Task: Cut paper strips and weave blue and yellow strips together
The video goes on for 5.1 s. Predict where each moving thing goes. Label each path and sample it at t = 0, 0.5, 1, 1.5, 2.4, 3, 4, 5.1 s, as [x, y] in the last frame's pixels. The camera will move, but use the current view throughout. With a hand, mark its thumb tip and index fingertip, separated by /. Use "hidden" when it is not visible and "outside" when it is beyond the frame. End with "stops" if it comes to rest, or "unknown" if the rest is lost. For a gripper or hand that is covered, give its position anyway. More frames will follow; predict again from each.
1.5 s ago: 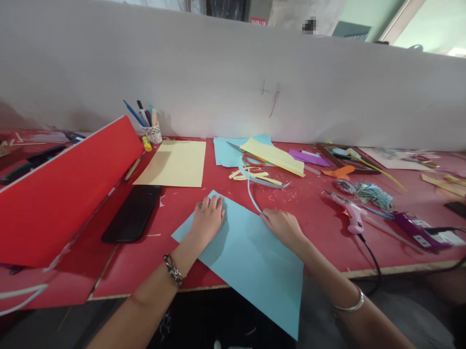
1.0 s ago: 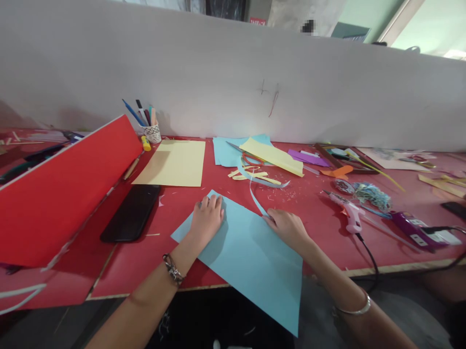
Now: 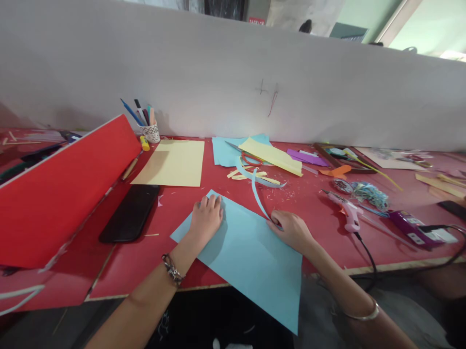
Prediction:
light blue paper sheet: [248, 255] [247, 254] [247, 254] [247, 254] [247, 253] [247, 254] [250, 245] [182, 179]
light blue paper strip: [253, 185] [250, 189] [250, 191] [253, 192] [260, 188] [265, 190] [271, 189] [274, 191]
left hand: [218, 209]/[220, 197] [219, 209]/[219, 198] [218, 209]/[219, 198] [218, 209]/[219, 197] [219, 209]/[220, 198] [219, 209]/[218, 197] [231, 306]/[257, 261] [145, 176]/[156, 172]
right hand: [269, 220]/[278, 228] [275, 215]/[280, 227] [277, 219]/[286, 231] [283, 223]/[291, 234] [288, 226]/[298, 237] [292, 229]/[303, 240] [305, 223]/[306, 234] [306, 224]/[306, 233]

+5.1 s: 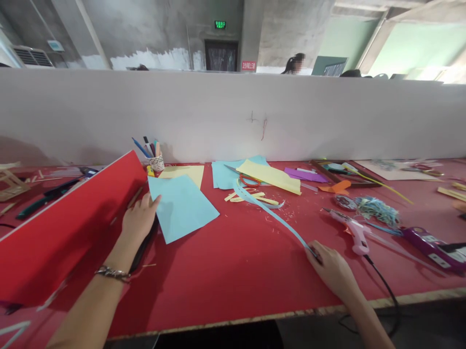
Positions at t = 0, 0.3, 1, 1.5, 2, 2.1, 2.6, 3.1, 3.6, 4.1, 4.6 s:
light blue paper sheet: [181, 206] [181, 203] [170, 194] stops
light blue paper strip: [271, 212] [271, 212] [270, 210] [245, 249] [230, 207] [228, 208] [237, 232] [237, 219] [237, 228] [232, 231] [233, 231]
left hand: [146, 205]/[158, 199] [187, 233]/[191, 213] [191, 234]/[201, 214] [244, 258]/[236, 264] [221, 218]/[225, 226] [224, 215]/[228, 223] [237, 233]/[234, 231] [227, 223]/[222, 233] [227, 225]/[218, 233] [232, 230]/[222, 237] [229, 232]/[226, 237]
right hand: [307, 247]/[309, 258] [307, 247]/[308, 257] [297, 250]/[298, 260] [261, 246]/[263, 255] [257, 193]/[258, 187] [242, 205]/[238, 195] [237, 219]/[226, 218] [245, 217]/[237, 211] [238, 238]/[231, 230] [233, 233]/[238, 238] [233, 234]/[231, 234]

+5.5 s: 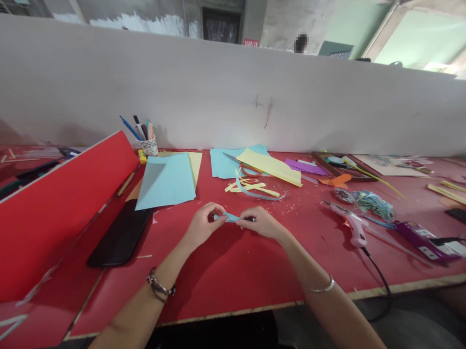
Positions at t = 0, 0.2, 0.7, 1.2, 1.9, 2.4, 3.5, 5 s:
light blue paper strip: [230, 217] [229, 217] [232, 213] [231, 215] [233, 214] [229, 212] [226, 198] [233, 202]
left hand: [228, 215]/[224, 216] [228, 215]/[225, 207] [222, 203]/[226, 207] [229, 213]/[228, 219] [228, 213]/[228, 216] [226, 210]/[228, 215] [205, 194]/[207, 199] [216, 203]/[218, 206]
right hand: [235, 223]/[241, 231] [233, 225]/[237, 234] [234, 220]/[239, 231] [232, 222]/[239, 230] [232, 220]/[236, 228] [234, 217]/[233, 227] [250, 197]/[248, 200] [255, 196]/[251, 189]

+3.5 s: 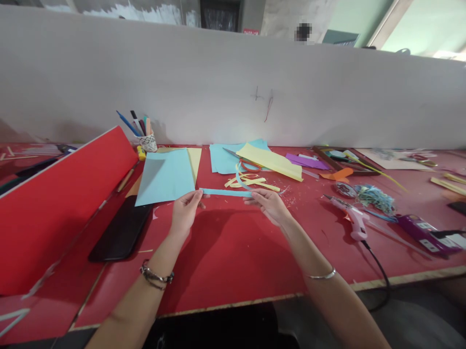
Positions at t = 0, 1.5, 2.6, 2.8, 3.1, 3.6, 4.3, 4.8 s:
light blue paper strip: [226, 193] [233, 197] [229, 200] [229, 198] [230, 197] [219, 194] [213, 193] [213, 193]
light blue paper strip: [245, 186] [245, 186] [245, 186] [245, 186] [245, 186] [251, 190] [243, 202] [239, 252]
left hand: [204, 189]/[206, 194] [216, 198]/[217, 201] [211, 194]/[210, 200] [208, 192]/[207, 201] [208, 193]/[208, 201] [203, 191]/[203, 199] [231, 218]/[240, 204] [225, 248]/[226, 257]
right hand: [250, 192]/[248, 195] [255, 191]/[251, 184] [248, 203]/[250, 209] [251, 201]/[253, 206] [250, 195]/[258, 203] [255, 195]/[248, 194] [250, 211]/[239, 209] [253, 255]/[246, 255]

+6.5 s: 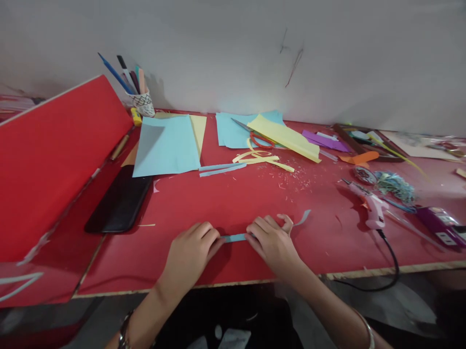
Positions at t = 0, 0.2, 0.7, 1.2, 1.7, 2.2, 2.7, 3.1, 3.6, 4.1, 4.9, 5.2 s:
light blue paper strip: [240, 237] [240, 236] [241, 236] [243, 236] [249, 234] [248, 232] [249, 232] [244, 236] [249, 236] [246, 238] [237, 238] [236, 236]
left hand: [220, 235]/[213, 245] [219, 233]/[212, 244] [206, 236]/[201, 243] [200, 238]/[198, 244] [193, 236]/[192, 242] [186, 238]/[192, 235] [210, 266]/[214, 245] [203, 266]/[212, 245] [209, 263]/[213, 244] [239, 238]/[239, 242] [249, 236]/[243, 240] [247, 234]/[243, 239]
right hand: [250, 227]/[251, 239] [250, 226]/[251, 238] [250, 226]/[252, 239] [230, 235]/[233, 243] [218, 233]/[223, 244] [219, 234]/[222, 244] [219, 233]/[224, 243] [246, 229]/[247, 240] [265, 231]/[265, 240] [266, 236]/[265, 243] [279, 231]/[282, 242] [280, 231]/[284, 242]

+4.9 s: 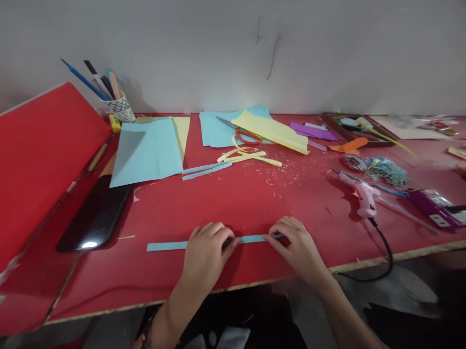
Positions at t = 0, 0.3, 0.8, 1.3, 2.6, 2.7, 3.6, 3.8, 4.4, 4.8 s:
left hand: [236, 237]/[231, 242] [234, 236]/[230, 241] [216, 237]/[209, 247] [210, 237]/[203, 247] [210, 238]/[203, 248] [210, 239]/[203, 246] [232, 274]/[240, 252] [219, 256]/[225, 236] [215, 238]/[212, 245] [212, 237]/[207, 244]
right hand: [266, 229]/[271, 241] [267, 229]/[273, 241] [268, 229]/[274, 240] [280, 227]/[284, 238] [237, 231]/[239, 243] [237, 230]/[239, 242] [236, 230]/[238, 241] [236, 230]/[238, 241] [233, 230]/[234, 242] [234, 229]/[234, 241]

